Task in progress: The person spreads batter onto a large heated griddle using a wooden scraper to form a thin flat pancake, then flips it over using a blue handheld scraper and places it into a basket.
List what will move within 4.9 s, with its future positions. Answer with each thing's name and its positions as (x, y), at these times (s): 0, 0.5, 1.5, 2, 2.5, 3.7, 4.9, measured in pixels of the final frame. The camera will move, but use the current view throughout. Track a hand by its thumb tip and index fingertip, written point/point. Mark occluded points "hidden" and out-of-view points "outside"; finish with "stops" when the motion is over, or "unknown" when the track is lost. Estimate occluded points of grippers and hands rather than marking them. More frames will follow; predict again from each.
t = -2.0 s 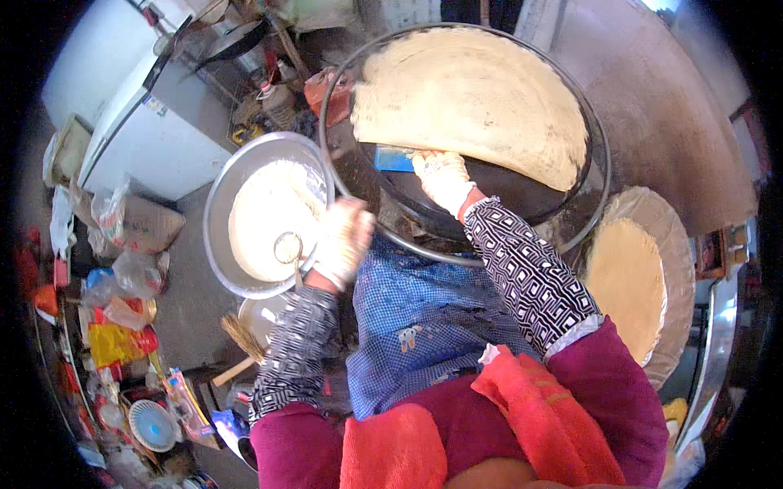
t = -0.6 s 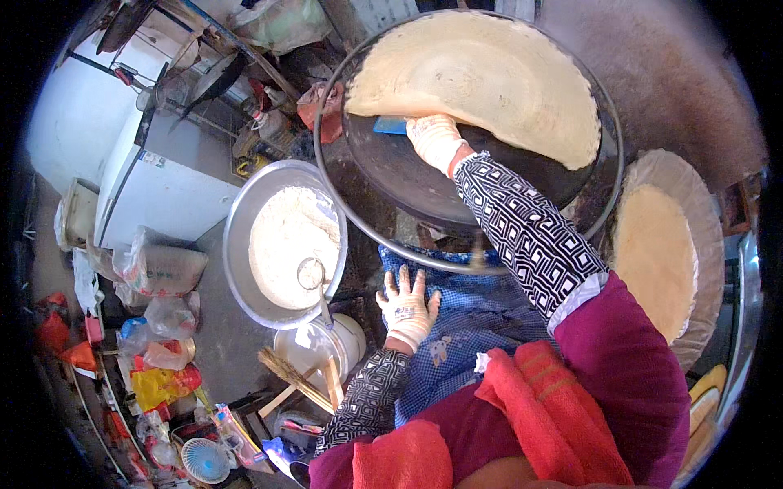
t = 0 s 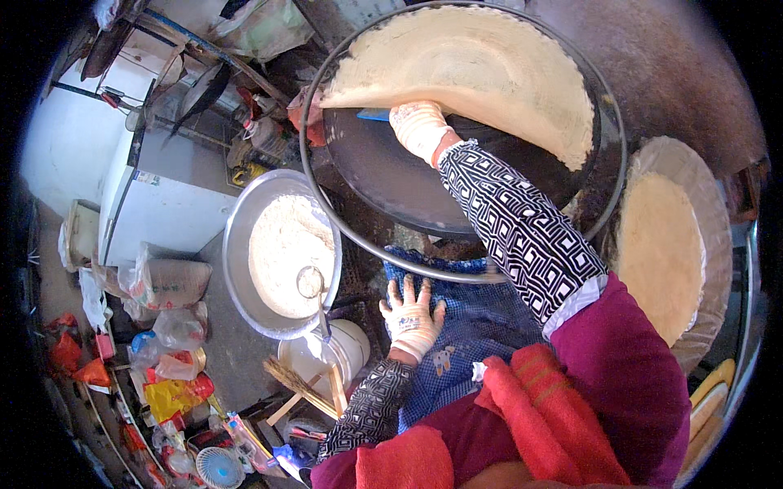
large thin cooked pancake: (465, 64) (472, 77) (493, 69) (511, 100) (511, 100) (554, 172) (689, 271)
blue handheld scraper: (376, 115) (398, 103) (590, 337) (626, 414) (650, 386) hidden (647, 405)
left hand: (441, 307)/(424, 280) (444, 316)/(429, 290) (444, 314)/(428, 288) (441, 310)/(425, 285) (425, 275)/(403, 243) (386, 255)/(374, 241) (428, 276)/(409, 263)
right hand: (403, 121)/(402, 117) (422, 113)/(423, 111) (572, 116)/(572, 113) (612, 417)/(619, 405) (637, 384)/(638, 391) (630, 212)/(621, 201) (619, 279)/(620, 277)

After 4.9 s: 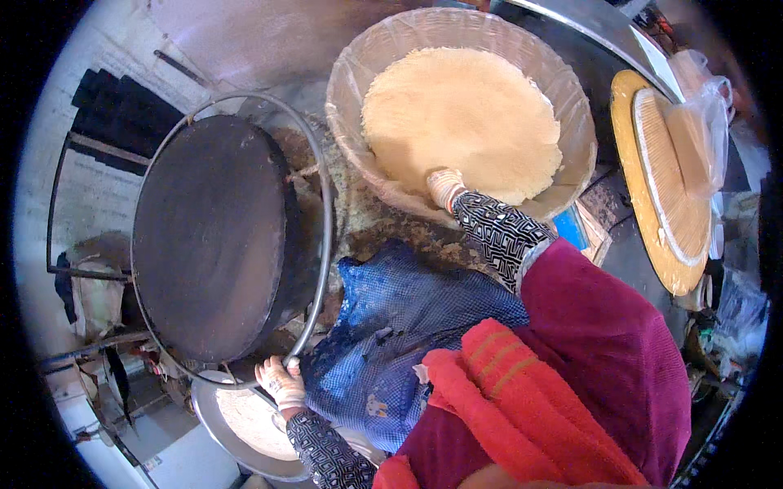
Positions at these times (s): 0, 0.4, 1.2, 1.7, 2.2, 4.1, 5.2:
large thin cooked pancake: (461, 125) (468, 126) (398, 141) stops
long curved wooden spreader: (356, 471) (356, 471) (356, 471) (378, 461) (359, 446) (291, 224) (279, 256)
long flat wooden stick: hidden hidden (361, 488) (376, 478) (356, 479) hidden hidden
metal ladle with blue handle: (288, 438) (288, 438) (288, 438) (288, 438) (288, 438) hidden (265, 417)
left hand: (295, 358)/(281, 361) (300, 356)/(286, 357) (378, 467)/(373, 473) (389, 464)/(392, 465) (366, 466)/(357, 464) (251, 389)/(229, 382) (269, 402)/(270, 398)
right hand: (434, 193)/(435, 189) (428, 179)/(429, 179) (355, 413)/(348, 415) (382, 464)/(381, 454) (365, 431)/(364, 424) (330, 279)/(334, 277) (368, 282)/(373, 280)

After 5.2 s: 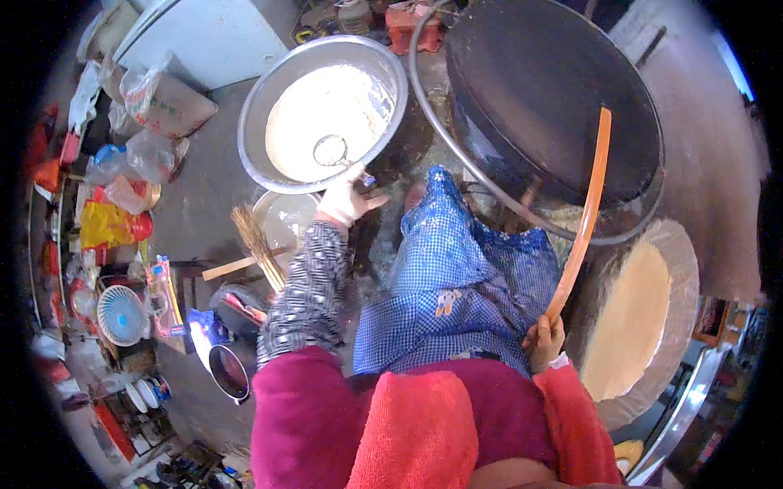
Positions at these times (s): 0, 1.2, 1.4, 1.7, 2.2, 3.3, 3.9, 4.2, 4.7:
long curved wooden spreader: (586, 222) (578, 221) (584, 219) (599, 223) (625, 149) (653, 185) (622, 162) (613, 156) (620, 163)
metal ladle with blue handle: (349, 165) (354, 144) (361, 142) (368, 167) (404, 134) (590, 69) (322, 174) (342, 201) (342, 201)
left hand: (362, 164)/(361, 160) (350, 186)/(347, 166) (363, 182)/(360, 169) (344, 199)/(344, 214) (363, 175)/(378, 159) (518, 145)/(522, 108) (318, 188)/(307, 173) (534, 226)/(533, 207) (550, 240)/(555, 214)
right hand: (543, 317)/(541, 318) (542, 324)/(545, 319) (542, 319)/(543, 317) (542, 309)/(540, 308) (594, 210)/(594, 214) (602, 222)/(604, 221) (608, 219)/(610, 225) (605, 223)/(609, 229) (618, 220)/(623, 226)

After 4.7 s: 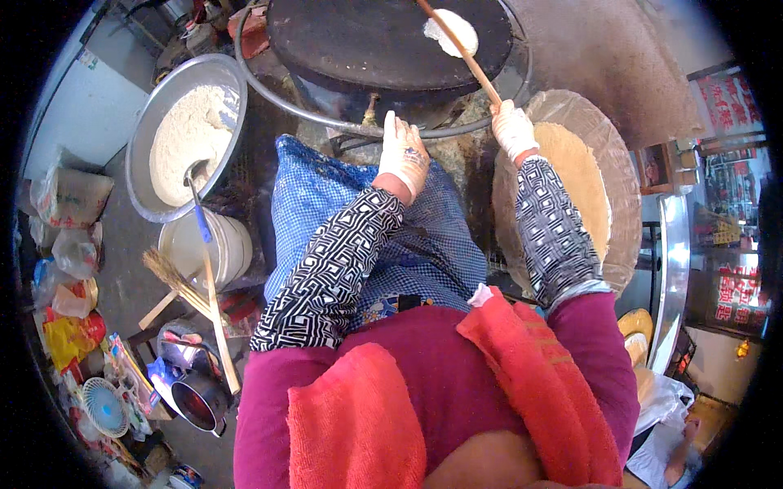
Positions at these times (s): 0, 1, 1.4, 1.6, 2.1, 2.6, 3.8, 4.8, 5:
long curved wooden spreader: (462, 51) (437, 41) (455, 47) (430, 45) (455, 36) (466, 40) (443, 46) (401, 49) (446, 40)
round black griddle with metal ring: (389, 27) (383, 27) (392, 23) (385, 22) (392, 19) (399, 24) (374, 29) (371, 25) (373, 23)
left hand: (417, 151)/(412, 126) (346, 140)/(328, 119) (320, 139)/(306, 112) (317, 133)/(303, 108) (366, 152)/(355, 124) (331, 132)/(314, 109) (320, 153)/(303, 129) (353, 164)/(338, 134) (341, 155)/(325, 131)
right hand: (489, 106)/(499, 110) (480, 102)/(488, 107) (487, 108)/(494, 112) (483, 108)/(491, 113) (490, 98)/(499, 101) (499, 98)/(509, 101) (473, 100)/(482, 105) (463, 112)/(473, 114) (481, 99)/(491, 103)

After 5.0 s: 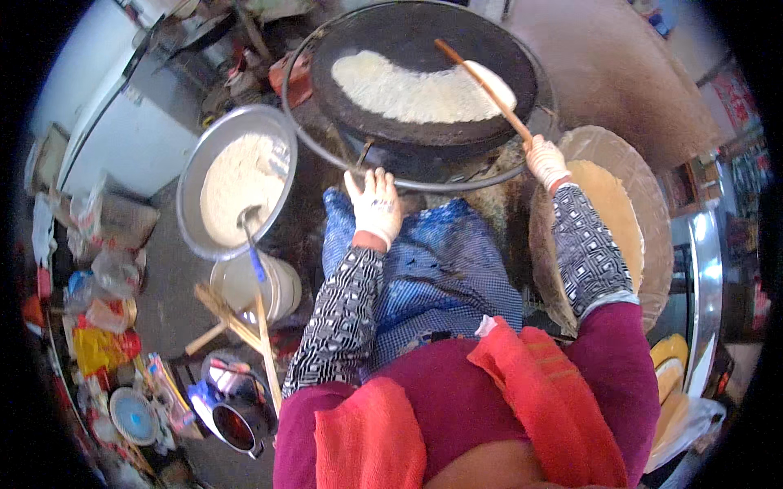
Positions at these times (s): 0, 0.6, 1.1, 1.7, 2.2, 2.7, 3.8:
long curved wooden spreader: (488, 90) (492, 87) (478, 95) (469, 97) (489, 85) (486, 87) (475, 88)
left hand: (399, 196)/(385, 173) (355, 175)/(347, 160) (413, 198)/(405, 175) (363, 178)/(356, 163) (410, 197)/(402, 172) (374, 181)/(368, 163) (395, 198)/(387, 173)

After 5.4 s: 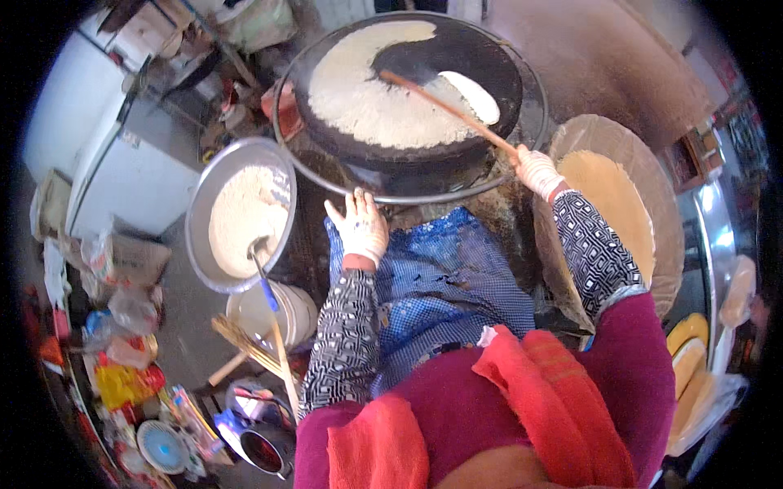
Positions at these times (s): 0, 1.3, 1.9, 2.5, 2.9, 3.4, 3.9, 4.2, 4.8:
long curved wooden spreader: (453, 110) (446, 107) (444, 110) (434, 108) (456, 108) (440, 104) (474, 102) (467, 103) (467, 114)
round black griddle with metal ring: (407, 88) (390, 108) (392, 104) (397, 93) (408, 91) (405, 97) (404, 114) stops
left hand: (374, 219)/(360, 196) (370, 206)/(359, 189) (387, 208)/(375, 190) (374, 224)/(358, 202) (342, 218)/(326, 199) (399, 226)/(382, 200) (369, 213)/(353, 191) (345, 205)/(335, 187) (376, 208)/(367, 192)
right hand: (510, 154)/(517, 152) (513, 153)/(522, 151) (506, 149)/(515, 146) (493, 156)/(500, 159) (499, 155)/(505, 157) (493, 151)/(501, 151) (506, 141)/(515, 141) (502, 145)/(512, 145) (505, 157)/(514, 156)

